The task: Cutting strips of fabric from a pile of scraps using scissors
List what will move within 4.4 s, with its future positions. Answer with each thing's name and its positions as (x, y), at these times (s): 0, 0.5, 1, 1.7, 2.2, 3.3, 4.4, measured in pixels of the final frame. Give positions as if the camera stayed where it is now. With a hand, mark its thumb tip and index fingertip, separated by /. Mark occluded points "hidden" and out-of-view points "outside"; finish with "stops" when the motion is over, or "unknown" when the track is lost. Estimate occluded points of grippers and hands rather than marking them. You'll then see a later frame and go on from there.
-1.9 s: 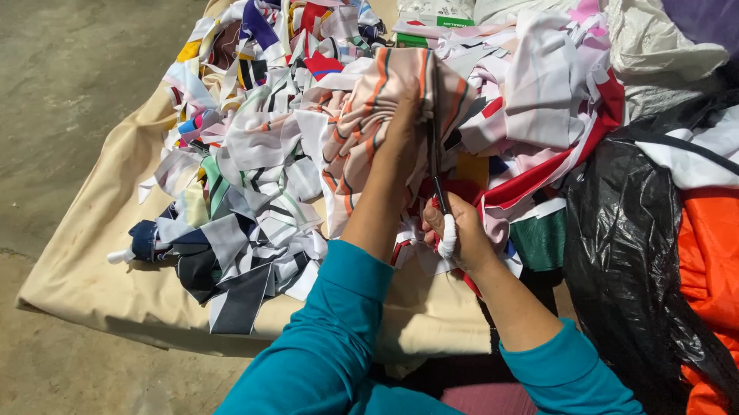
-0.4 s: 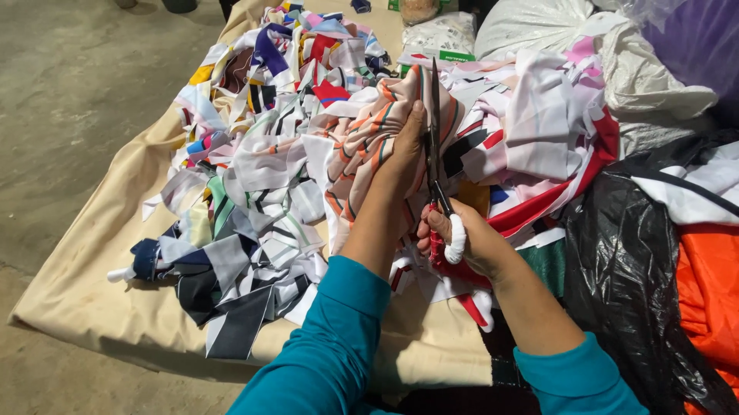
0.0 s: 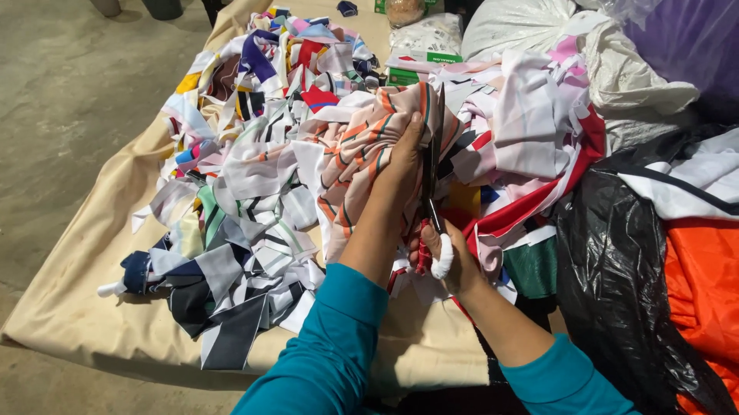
large scissors with red and white wrapped handles: (432, 190) (424, 204) (419, 203) (420, 202) (413, 213) (424, 233) (420, 239)
peach fabric with orange and dark stripes: (373, 152) (370, 161) (368, 161) (371, 160) (371, 162) (368, 176) (364, 174)
left hand: (418, 117)/(432, 115) (409, 144)/(436, 141) (407, 143)/(425, 137) (411, 143)/(420, 135) (416, 115)/(433, 148) (421, 165)/(420, 166) (408, 155)/(414, 166)
right hand: (424, 223)/(417, 231) (415, 233)/(408, 241) (408, 233)/(409, 254) (411, 229)/(410, 254) (401, 244)/(405, 262) (423, 267)/(411, 273) (414, 279)/(416, 286)

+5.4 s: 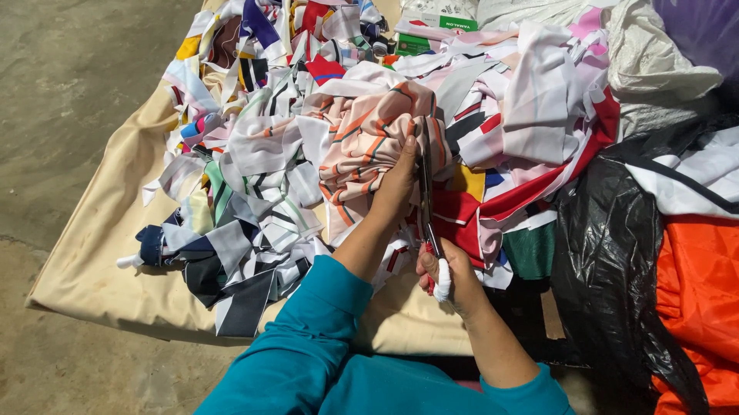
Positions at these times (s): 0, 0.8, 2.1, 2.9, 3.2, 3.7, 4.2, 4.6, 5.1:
large scissors with red and white wrapped handles: (425, 212) (425, 213) (422, 214) (427, 225) (437, 229) (425, 234) (445, 117) (469, 47) (549, 56)
peach fabric with orange and dark stripes: (372, 148) (373, 145) (367, 144) (381, 145) (383, 149) (378, 136) (391, 149) (376, 154) (412, 140)
left hand: (418, 132)/(419, 140) (418, 139)/(420, 138) (407, 125)/(428, 126) (413, 116)/(439, 120) (416, 132)/(444, 138) (358, 125)/(363, 122) (392, 179)/(405, 159) (358, 177)/(372, 165) (428, 185)/(440, 191)
right hand: (419, 249)/(418, 258) (419, 250)/(415, 251) (424, 252)/(413, 254) (424, 267)/(410, 262) (432, 267)/(417, 268) (432, 304)/(433, 291) (435, 168)/(447, 164) (461, 84)/(459, 80) (524, 110)/(530, 105)

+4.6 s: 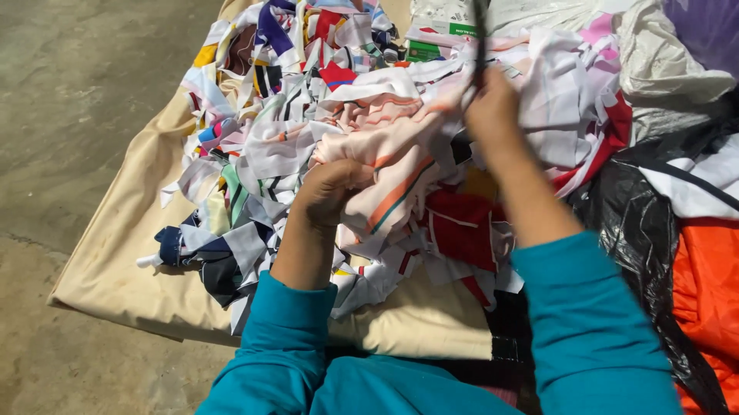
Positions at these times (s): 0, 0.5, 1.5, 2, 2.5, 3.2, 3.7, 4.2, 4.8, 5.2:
large scissors with red and white wrapped handles: (479, 52) (559, 59) (477, 259) (472, 259) (480, 238) (467, 249) (460, 263) (471, 273) (471, 255) (450, 253)
peach fabric with orange and dark stripes: (387, 156) (422, 142) (419, 141) (420, 139) (421, 145) (419, 140) (417, 132) (393, 139) (394, 148) (393, 148)
left hand: (370, 177)/(384, 166) (438, 187)/(450, 192) (446, 144)/(470, 149) (444, 138)/(463, 133) (474, 172)/(496, 178) (457, 140)/(477, 141) (387, 112)/(407, 114) (403, 127)/(421, 130) (416, 130)/(442, 126) (418, 140)/(461, 132)
right hand: (471, 87)/(469, 84) (534, 112)/(540, 107) (479, 286)/(456, 306) (478, 312)/(456, 308) (477, 288)/(457, 282) (465, 300)/(452, 294) (486, 331)/(473, 321) (488, 328)/(492, 324) (500, 320)/(460, 305) (457, 303)/(434, 304)

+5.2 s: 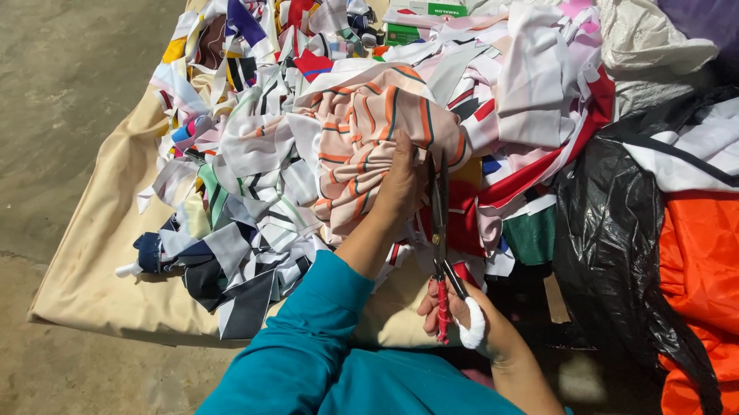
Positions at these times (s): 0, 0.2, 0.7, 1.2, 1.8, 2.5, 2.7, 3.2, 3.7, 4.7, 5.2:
large scissors with red and white wrapped handles: (439, 244) (444, 235) (452, 225) (453, 225) (458, 223) (461, 222) (462, 222) (444, 232) (452, 227) (445, 229) (443, 232)
left hand: (400, 131)/(444, 120) (411, 138)/(452, 130) (434, 146)/(452, 141) (438, 150)/(456, 139) (444, 151)/(464, 148) (446, 151)/(469, 154) (445, 155)/(464, 157) (437, 140)/(452, 144) (438, 148)/(464, 144) (435, 145)/(459, 148) (430, 144)/(455, 143)
right hand: (449, 294)/(426, 296) (446, 291)/(427, 281) (448, 274)/(434, 270) (458, 278)/(430, 270) (456, 269)/(436, 266) (462, 269)/(444, 267) (459, 267)/(446, 268) (437, 280)/(435, 292) (445, 274)/(432, 272) (434, 279)/(432, 293) (441, 281)/(427, 281)

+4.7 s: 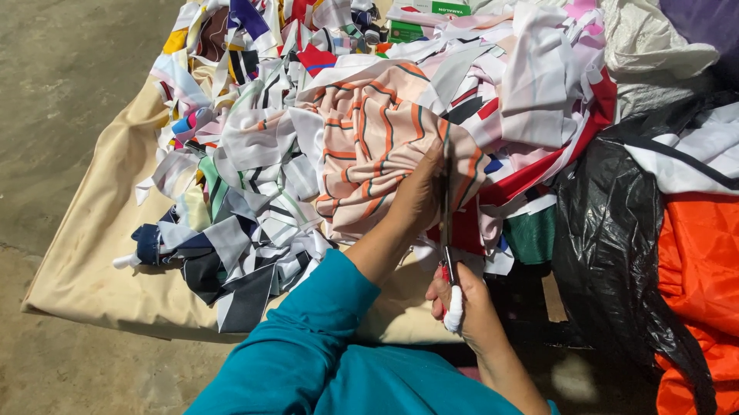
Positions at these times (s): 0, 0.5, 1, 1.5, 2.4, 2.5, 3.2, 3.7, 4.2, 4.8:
left hand: (439, 143)/(463, 147) (434, 143)/(458, 142) (435, 144)/(459, 141) (444, 148)/(463, 146) (451, 153)/(466, 146) (450, 153)/(466, 148) (435, 143)/(446, 133) (438, 143)/(448, 136) (441, 146)/(452, 139) (445, 150)/(456, 142)
right hand: (435, 277)/(432, 292) (442, 280)/(427, 279) (441, 279)/(433, 280) (440, 276)/(432, 277) (444, 269)/(436, 272) (442, 270)/(435, 278) (441, 278)/(428, 277) (442, 275)/(435, 276) (439, 275)/(433, 279) (446, 274)/(441, 276)

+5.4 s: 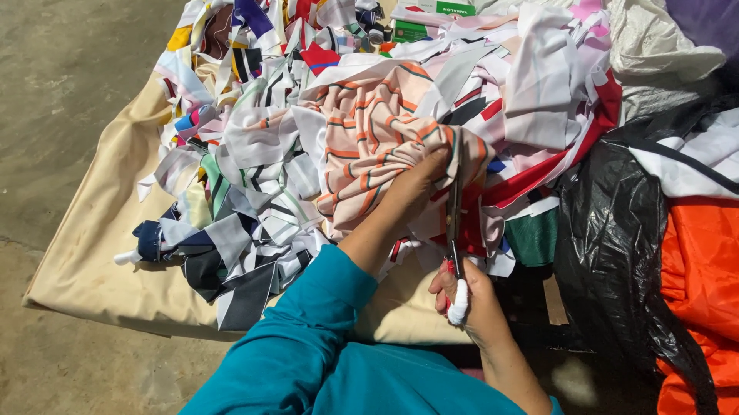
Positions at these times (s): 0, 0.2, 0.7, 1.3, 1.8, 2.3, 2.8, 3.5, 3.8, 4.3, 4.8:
large scissors with red and white wrapped handles: (453, 224) (445, 228) (442, 229) (452, 230) (451, 230) (454, 229) (448, 229) (453, 229) (451, 229) (437, 233) (442, 226)
left hand: (442, 153)/(453, 150) (441, 138)/(450, 140) (431, 140)/(443, 151) (439, 145)/(454, 145) (440, 148)/(452, 147) (445, 149)/(459, 147) (434, 153)/(445, 152) (442, 171)/(437, 173) (438, 167)/(428, 173) (430, 141)/(439, 139) (443, 153)/(437, 135)
right hand: (442, 272)/(439, 280) (432, 280)/(434, 290) (431, 281)/(429, 282) (446, 281)/(435, 276) (448, 284)/(433, 279) (448, 279)/(436, 276) (438, 279)/(435, 282) (447, 277)/(436, 276) (440, 278)/(436, 284) (430, 285)/(424, 285) (438, 273)/(426, 271)

